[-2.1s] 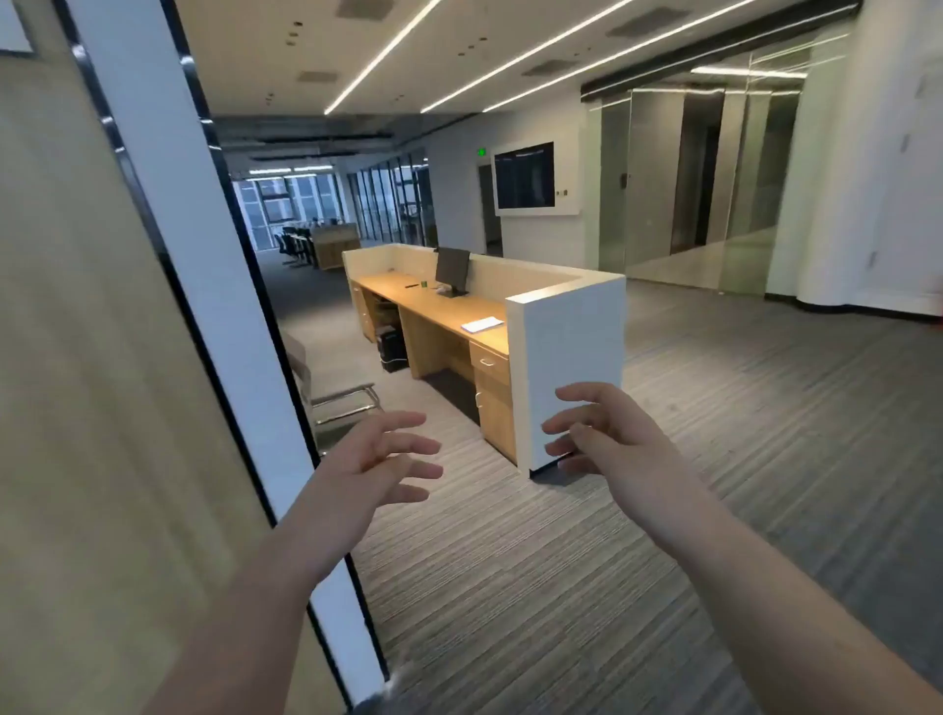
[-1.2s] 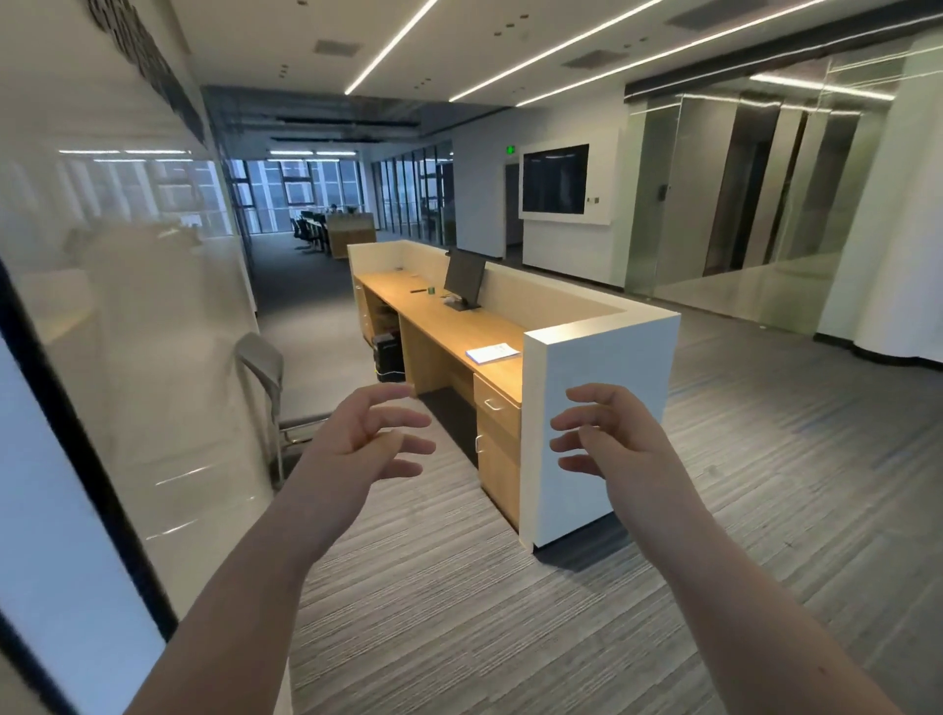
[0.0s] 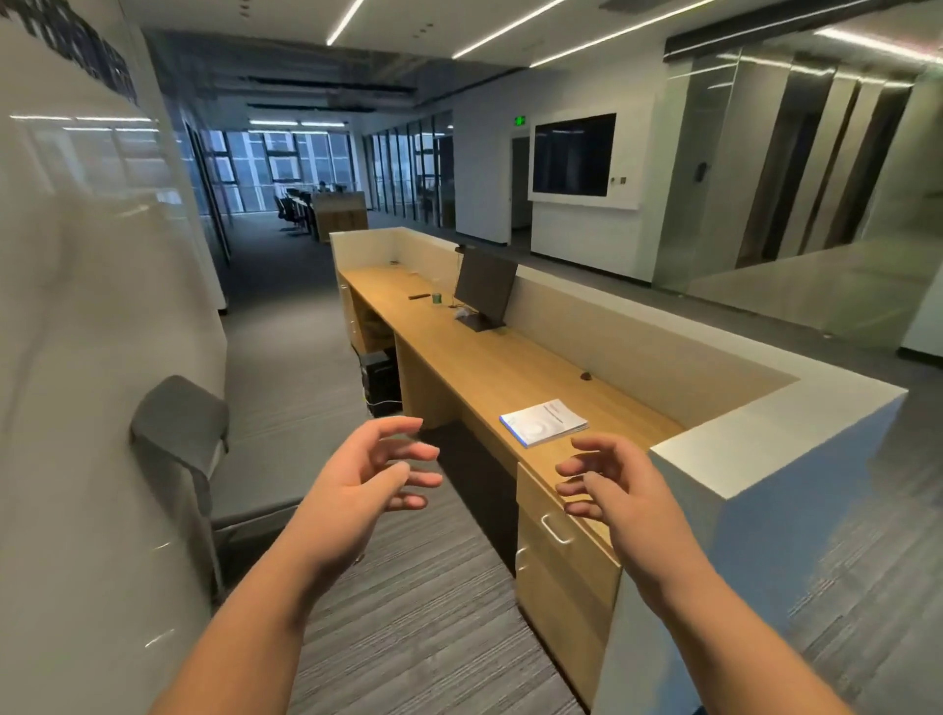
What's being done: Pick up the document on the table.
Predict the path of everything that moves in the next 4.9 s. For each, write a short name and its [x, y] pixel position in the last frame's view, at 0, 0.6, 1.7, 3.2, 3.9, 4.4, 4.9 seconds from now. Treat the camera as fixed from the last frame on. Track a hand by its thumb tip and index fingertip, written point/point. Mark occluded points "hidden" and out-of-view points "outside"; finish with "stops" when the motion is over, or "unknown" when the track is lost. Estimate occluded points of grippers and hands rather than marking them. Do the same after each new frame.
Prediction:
stack of white booklets with blue stripe: [544, 422] [544, 422] [544, 422] [552, 427] [542, 416] [544, 388] [537, 401]
left hand: [400, 464]/[421, 427] [407, 343]/[417, 326] [493, 344]/[504, 340] [519, 409]/[517, 415] [525, 399]/[520, 403] [527, 382]/[531, 384] [522, 387]/[530, 383]
right hand: [581, 474]/[566, 445] [502, 362]/[494, 343] [527, 370]/[530, 358] [549, 437]/[550, 436] [531, 417]/[538, 423] [533, 395]/[540, 382] [535, 410]/[540, 407]

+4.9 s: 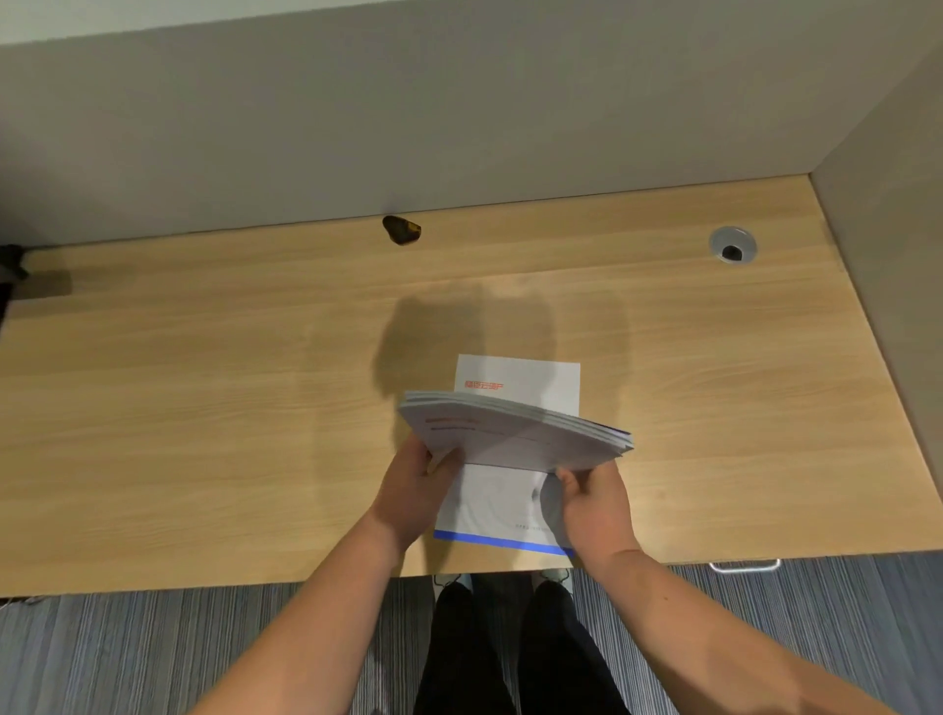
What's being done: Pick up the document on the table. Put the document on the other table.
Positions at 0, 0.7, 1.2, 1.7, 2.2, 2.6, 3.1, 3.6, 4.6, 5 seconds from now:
stack of white booklets with blue stripe: [513, 431] [486, 392] outside hidden hidden hidden hidden hidden hidden outside
left hand: [456, 447]/[466, 424] [421, 453]/[430, 426] outside unknown
right hand: [562, 469]/[560, 450] [553, 436]/[541, 413] [115, 527]/[66, 505] outside outside unknown

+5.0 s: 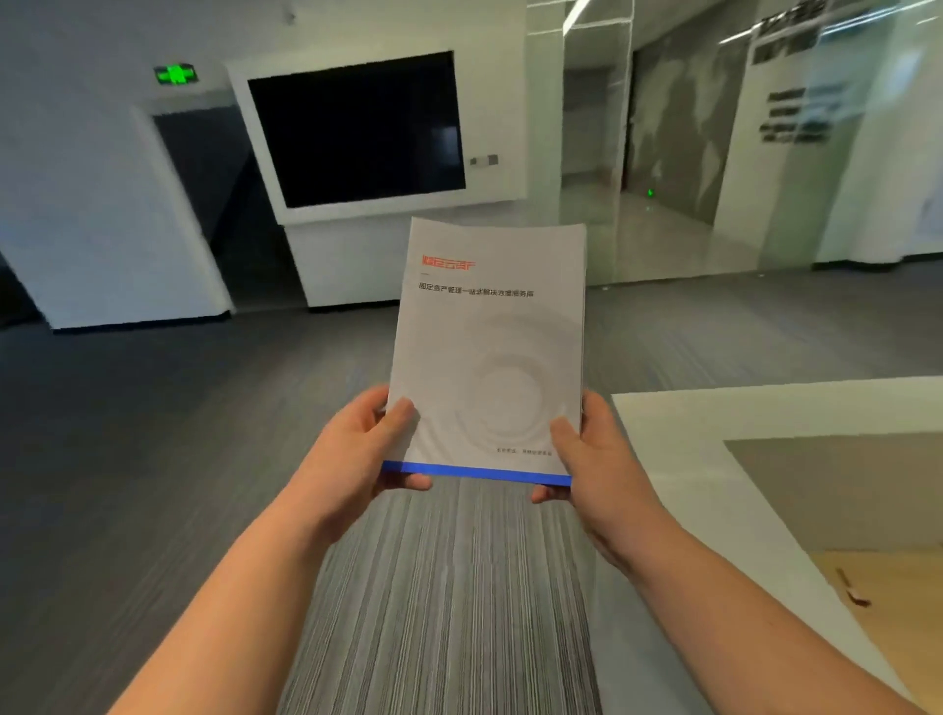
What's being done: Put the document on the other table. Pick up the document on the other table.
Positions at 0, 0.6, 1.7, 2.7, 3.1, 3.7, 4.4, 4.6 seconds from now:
stack of white booklets with blue stripe: [489, 351] [739, 457] [856, 553] [775, 570] [744, 583] [759, 568] [759, 568] hidden
left hand: [410, 398]/[431, 396] [622, 402]/[637, 409] [687, 452]/[714, 457] [645, 470]/[660, 481] [627, 482]/[617, 495] [613, 427]/[629, 414] unknown
right hand: [554, 419]/[543, 401] [688, 476]/[702, 459] [744, 550]/[746, 552] [688, 570]/[720, 557] [665, 582]/[681, 592] [678, 629]/[714, 612] unknown

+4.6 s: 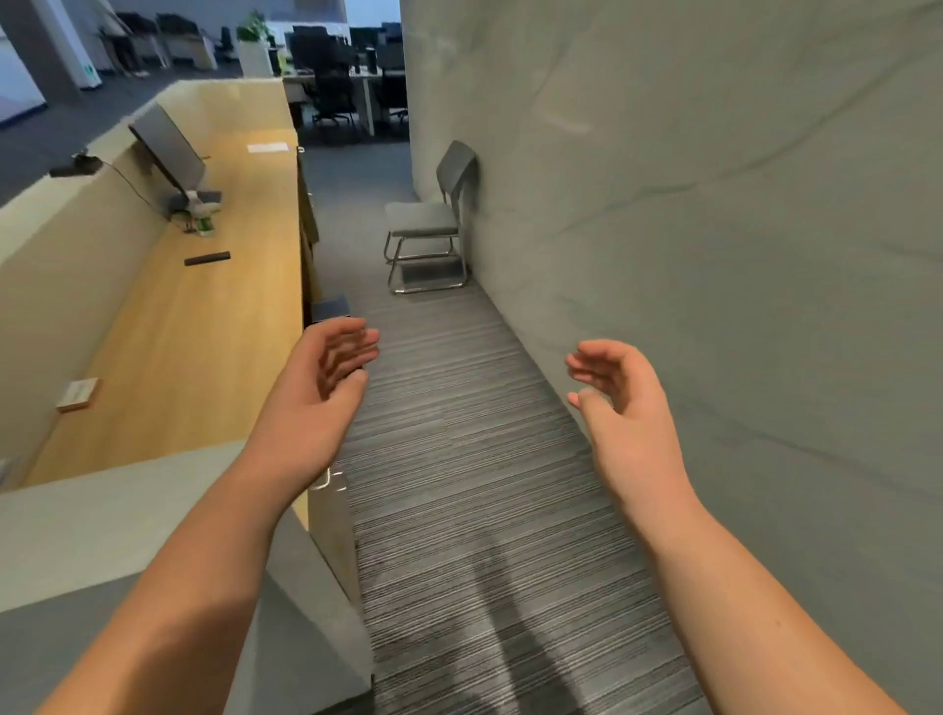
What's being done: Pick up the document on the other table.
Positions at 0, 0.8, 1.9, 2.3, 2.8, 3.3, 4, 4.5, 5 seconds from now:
single white booklet with blue stripe: [267, 147] [267, 147] [267, 147] [267, 147] [267, 147] [267, 146] [260, 143] [293, 95] [328, 119]
left hand: [361, 373]/[366, 326] [403, 178]/[404, 157] [322, 104]/[319, 94] [319, 101]/[317, 95] [275, 105]/[275, 100] [272, 139]/[269, 139] [275, 121]/[270, 124] [320, 80]/[314, 77] [345, 96]/[340, 93]
right hand: [582, 397]/[578, 351] [490, 187]/[484, 162] [372, 110]/[368, 97] [348, 102]/[343, 92] [299, 103]/[291, 99] [277, 127]/[273, 129] [271, 121]/[268, 124] [295, 79]/[294, 75] [314, 98]/[312, 90]

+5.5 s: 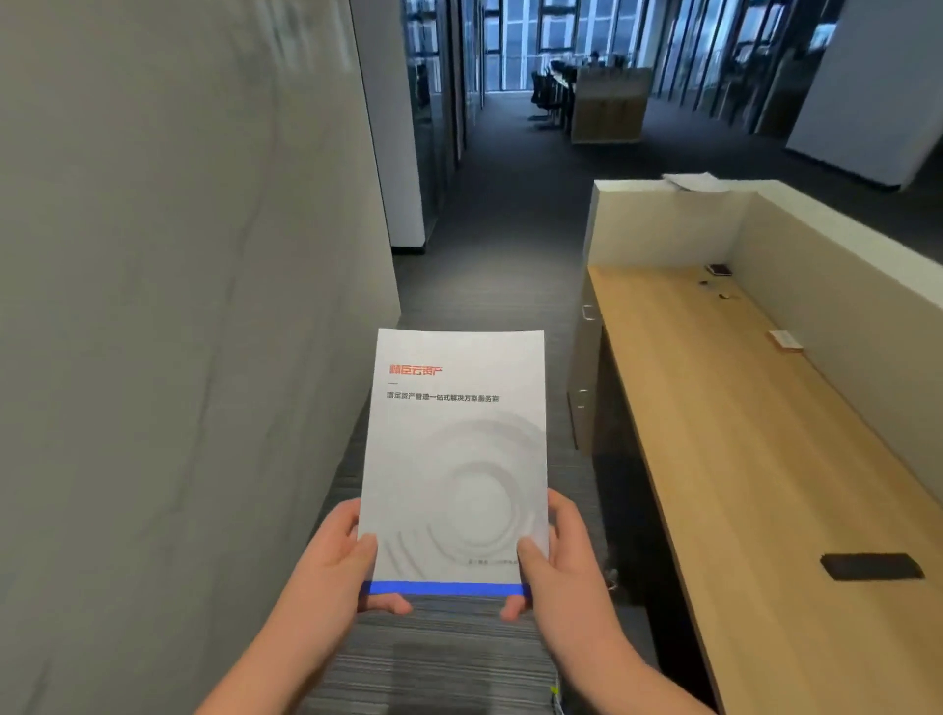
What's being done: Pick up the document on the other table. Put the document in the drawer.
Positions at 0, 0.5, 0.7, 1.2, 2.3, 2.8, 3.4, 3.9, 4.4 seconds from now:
single white booklet with blue stripe: [455, 461] [449, 290] [489, 268] [530, 225] [533, 265] [525, 265] [536, 292] [565, 315] [565, 315]
wooden drawer with white handle: [592, 311] [592, 311] [592, 311] [592, 311] [586, 306] [555, 293] [543, 293] [543, 293] [556, 291]
left hand: [371, 550]/[401, 513] [393, 293]/[396, 260] [441, 262]/[446, 237] [493, 218]/[508, 197] [511, 251]/[525, 238] [503, 248]/[518, 236] [512, 265]/[530, 262] [532, 275]/[534, 280] [549, 265]/[552, 280]
right hand: [519, 533]/[523, 489] [453, 297]/[466, 284] [488, 270]/[500, 262] [527, 220]/[533, 209] [579, 310]/[577, 307] [533, 308]/[530, 303] [516, 271]/[519, 275] [539, 295]/[537, 294] [553, 291]/[554, 296]

